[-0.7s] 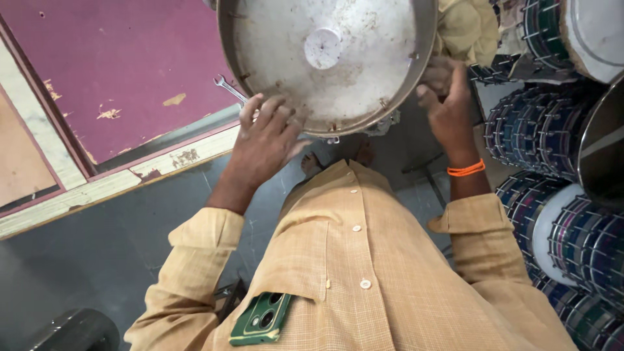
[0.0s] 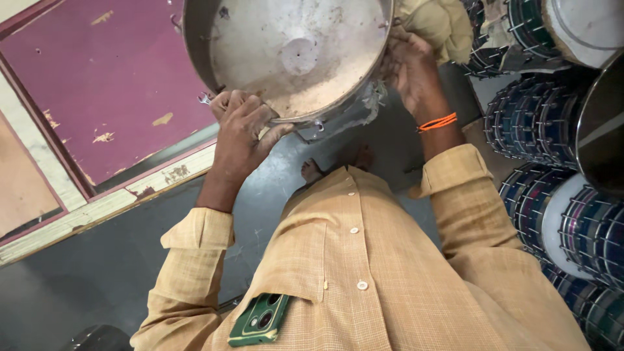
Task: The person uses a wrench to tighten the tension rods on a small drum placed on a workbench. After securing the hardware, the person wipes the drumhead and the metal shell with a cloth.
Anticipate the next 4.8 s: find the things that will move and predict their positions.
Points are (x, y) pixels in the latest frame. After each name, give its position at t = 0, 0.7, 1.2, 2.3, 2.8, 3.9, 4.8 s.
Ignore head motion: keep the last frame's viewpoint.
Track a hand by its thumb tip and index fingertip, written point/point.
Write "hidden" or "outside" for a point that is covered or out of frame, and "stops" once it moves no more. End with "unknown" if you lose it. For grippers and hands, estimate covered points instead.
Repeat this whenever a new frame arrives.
metal drum shell: (291, 47) (269, 38) (245, 41) hidden (236, 48) hidden outside
pale yellow cloth: (436, 27) (436, 27) (436, 27) (436, 27) (436, 27) (152, 67) outside
left hand: (293, 132)/(273, 120) (276, 94)/(248, 93) (246, 50)/(222, 63) unknown
right hand: (393, 46)/(389, 42) (380, 80)/(380, 66) (306, 94)/(314, 83) (324, 56)/(326, 54) (372, 57)/(373, 44) (227, 69)/(201, 44) outside

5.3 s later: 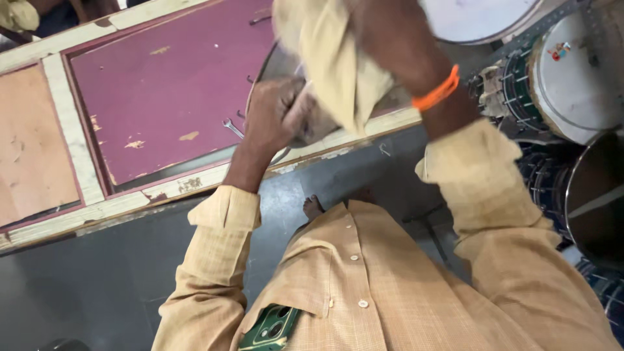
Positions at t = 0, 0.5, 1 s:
metal drum shell: (307, 102) (323, 81) (287, 80)
pale yellow cloth: (331, 59) (469, 72) (370, 132)
left hand: (313, 93)/(293, 107) (321, 113)/(292, 120) (275, 154)/(259, 143)
right hand: (358, 20)/(357, 12) (418, 34)/(425, 10) (391, 115)/(388, 100)

